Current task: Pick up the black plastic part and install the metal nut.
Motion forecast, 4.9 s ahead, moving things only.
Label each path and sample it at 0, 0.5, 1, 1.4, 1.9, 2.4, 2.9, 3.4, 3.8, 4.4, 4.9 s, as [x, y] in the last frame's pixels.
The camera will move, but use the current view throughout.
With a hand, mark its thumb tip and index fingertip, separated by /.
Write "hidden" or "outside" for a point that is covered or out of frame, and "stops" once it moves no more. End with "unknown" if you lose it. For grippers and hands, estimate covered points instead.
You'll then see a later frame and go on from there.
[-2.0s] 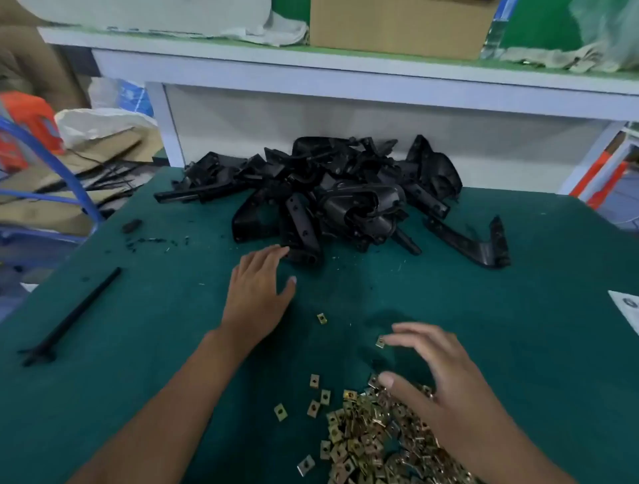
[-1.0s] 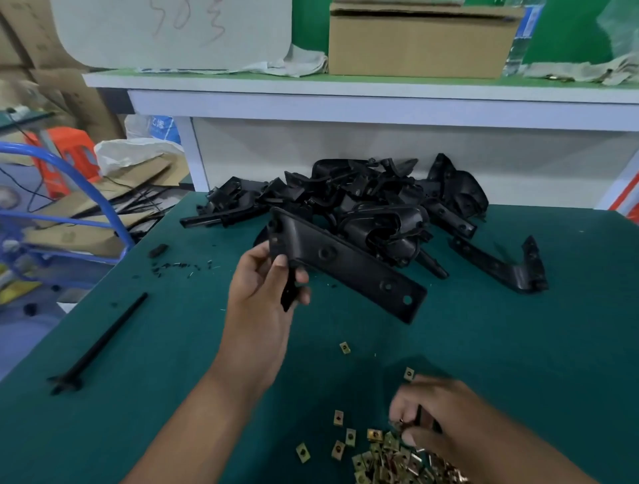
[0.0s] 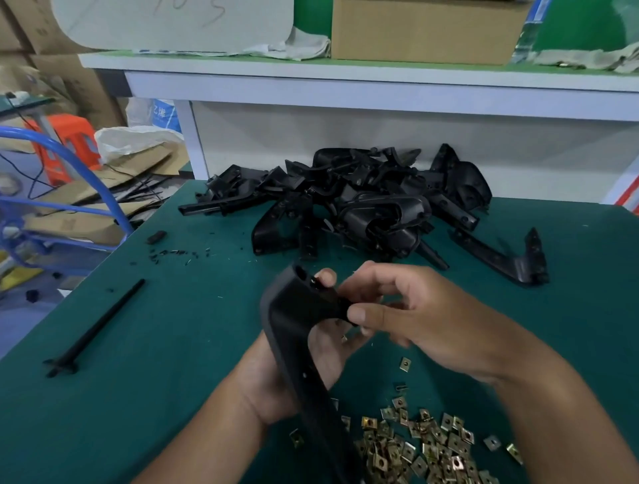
black plastic angled bracket: [298, 354] [335, 321] [343, 338] [345, 345] [338, 351] [334, 350] [331, 352] [332, 350] [327, 345] [321, 342] [326, 349]
brass clip nut: hidden hidden [395, 233] [382, 251] [372, 263] [363, 269] [368, 261] [360, 269] [346, 265] [334, 264] [341, 272]
left hand: [333, 274]/[349, 272] [325, 283]/[335, 268] [345, 294]/[360, 287] [351, 297]/[366, 288] [351, 295]/[366, 287] [348, 296]/[362, 288] [349, 295]/[363, 287] [348, 292]/[365, 283] [336, 285]/[356, 282] [330, 289]/[350, 291] [337, 291]/[354, 296]
right hand: [346, 308]/[336, 299] [450, 227]/[425, 206] [415, 241]/[392, 210] [393, 248]/[385, 235] [385, 260]/[371, 251] [380, 263]/[368, 254] [382, 257]/[373, 251] [371, 263]/[362, 261] [403, 249]/[383, 231] [413, 428]/[420, 424] [429, 308]/[421, 304]

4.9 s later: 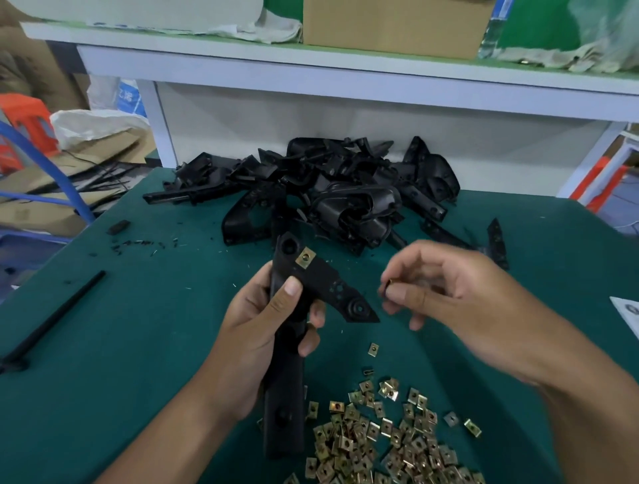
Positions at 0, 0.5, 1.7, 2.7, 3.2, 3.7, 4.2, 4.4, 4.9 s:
black plastic angled bracket: [290, 334] [292, 331] [303, 373] [297, 374] [290, 370] stops
brass clip nut: [306, 257] [306, 260] [319, 296] [308, 295] [297, 289] stops
brass clip nut: hidden [377, 356] hidden [348, 284] [336, 285] [336, 294] [338, 295] [337, 299] [335, 305]
left hand: [301, 277]/[318, 281] [303, 281]/[320, 284] [353, 346]/[333, 318] [330, 341]/[331, 324] [320, 333]/[317, 319] [318, 327]/[320, 320] [317, 329]/[319, 321] [322, 335]/[321, 322] [319, 334]/[318, 315]
right hand: [389, 291]/[383, 288] [379, 349]/[374, 349] [357, 329]/[350, 325] [355, 279]/[338, 273] [348, 277]/[336, 288] [340, 288]/[333, 304] [347, 290]/[331, 297] [346, 293]/[333, 291] [346, 300]/[333, 305]

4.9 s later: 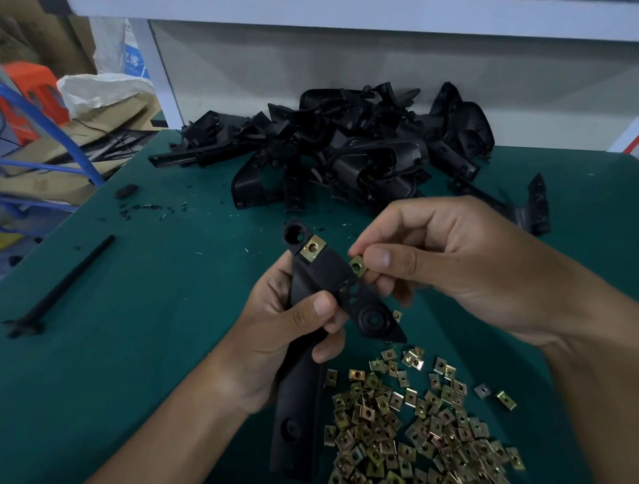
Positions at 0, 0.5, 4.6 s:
black plastic angled bracket: [303, 341] [302, 341] [261, 277]
brass clip nut: [313, 247] [309, 246] [315, 273]
left hand: [339, 299]/[337, 279] [338, 297]/[334, 285] [316, 295]/[285, 273]
right hand: [371, 258]/[355, 265] [372, 251]/[357, 255] [417, 311]/[416, 308]

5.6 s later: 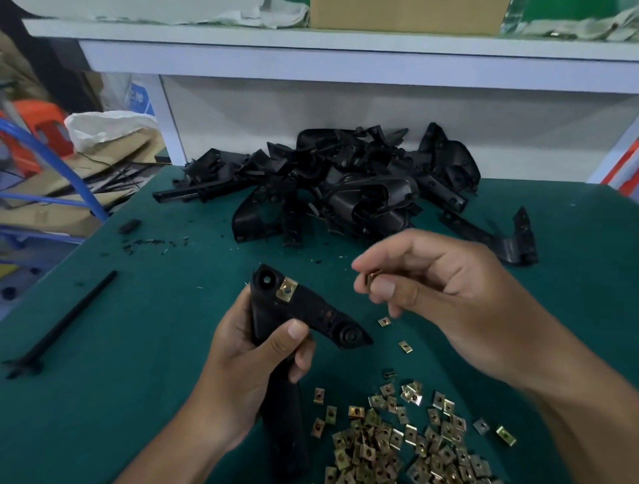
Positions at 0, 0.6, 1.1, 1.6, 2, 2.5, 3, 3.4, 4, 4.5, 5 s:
black plastic angled bracket: [277, 359] [279, 368] [278, 373] [277, 375] [277, 368] [285, 367] [375, 378] hidden hidden hidden hidden
brass clip nut: [287, 289] [286, 292] [286, 295] [286, 296] [290, 297] [279, 280] [355, 290] outside hidden hidden hidden
brass clip nut: [372, 278] [349, 286] [339, 313] [335, 312] [328, 324] [322, 300] [407, 302] hidden hidden hidden hidden
left hand: [308, 323]/[298, 319] [308, 323]/[301, 320] [311, 328]/[303, 321] [310, 326]/[302, 320] [310, 323]/[298, 311] [302, 308]/[300, 299] [341, 318]/[354, 310] outside unknown
right hand: [374, 281]/[355, 268] [360, 293]/[342, 278] [346, 309]/[334, 299] [341, 308]/[330, 300] [335, 326]/[321, 311] [331, 359]/[314, 286] [409, 320]/[404, 287] unknown

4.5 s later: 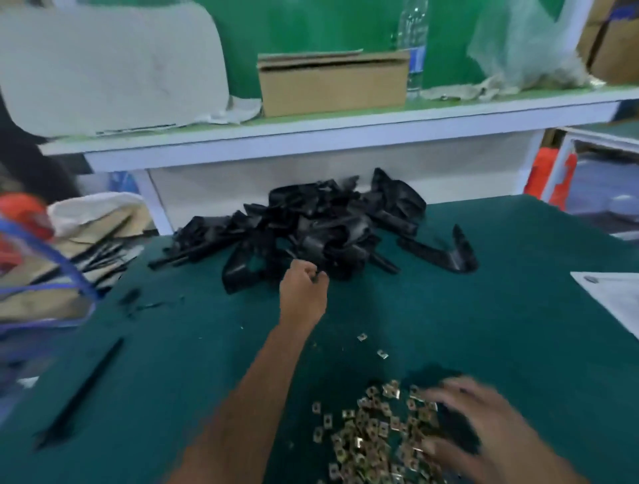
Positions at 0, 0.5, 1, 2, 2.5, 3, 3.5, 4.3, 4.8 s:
black plastic angled bracket: [334, 226] [337, 226] [309, 246] [269, 338] [291, 367] [304, 360] [301, 350] [316, 371] [302, 364]
brass clip nut: hidden hidden hidden [326, 232] [309, 275] [310, 290] [314, 287] [346, 320] [323, 319]
left hand: [320, 271]/[315, 269] [317, 234]/[310, 224] [271, 246]/[282, 247] [239, 286]/[253, 301] [290, 320]/[289, 328] [304, 314]/[301, 308] [299, 316]/[298, 299] [322, 327]/[323, 308] [311, 324]/[311, 304]

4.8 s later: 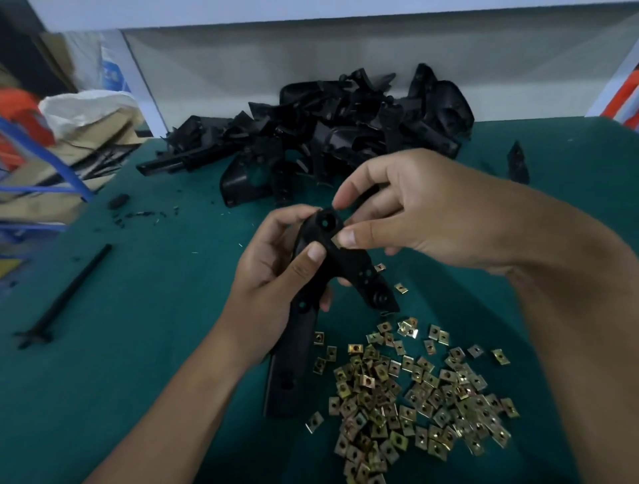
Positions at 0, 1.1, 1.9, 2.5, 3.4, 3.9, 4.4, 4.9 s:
black plastic angled bracket: [305, 294] [290, 284] [294, 287] [283, 285] [313, 277] [588, 429] outside hidden
brass clip nut: [337, 240] [306, 223] [288, 227] [283, 221] [303, 212] [606, 322] outside hidden
brass clip nut: hidden hidden [342, 214] [326, 225] [344, 219] outside hidden hidden
left hand: [320, 245]/[323, 219] [302, 232]/[295, 224] [328, 257]/[295, 226] [319, 250]/[300, 236] [309, 228]/[320, 219] [576, 353]/[562, 358] outside unknown
right hand: [333, 240]/[332, 210] [372, 244]/[373, 254] [342, 213]/[333, 208] [325, 224]/[319, 221] [347, 223]/[336, 217] outside unknown

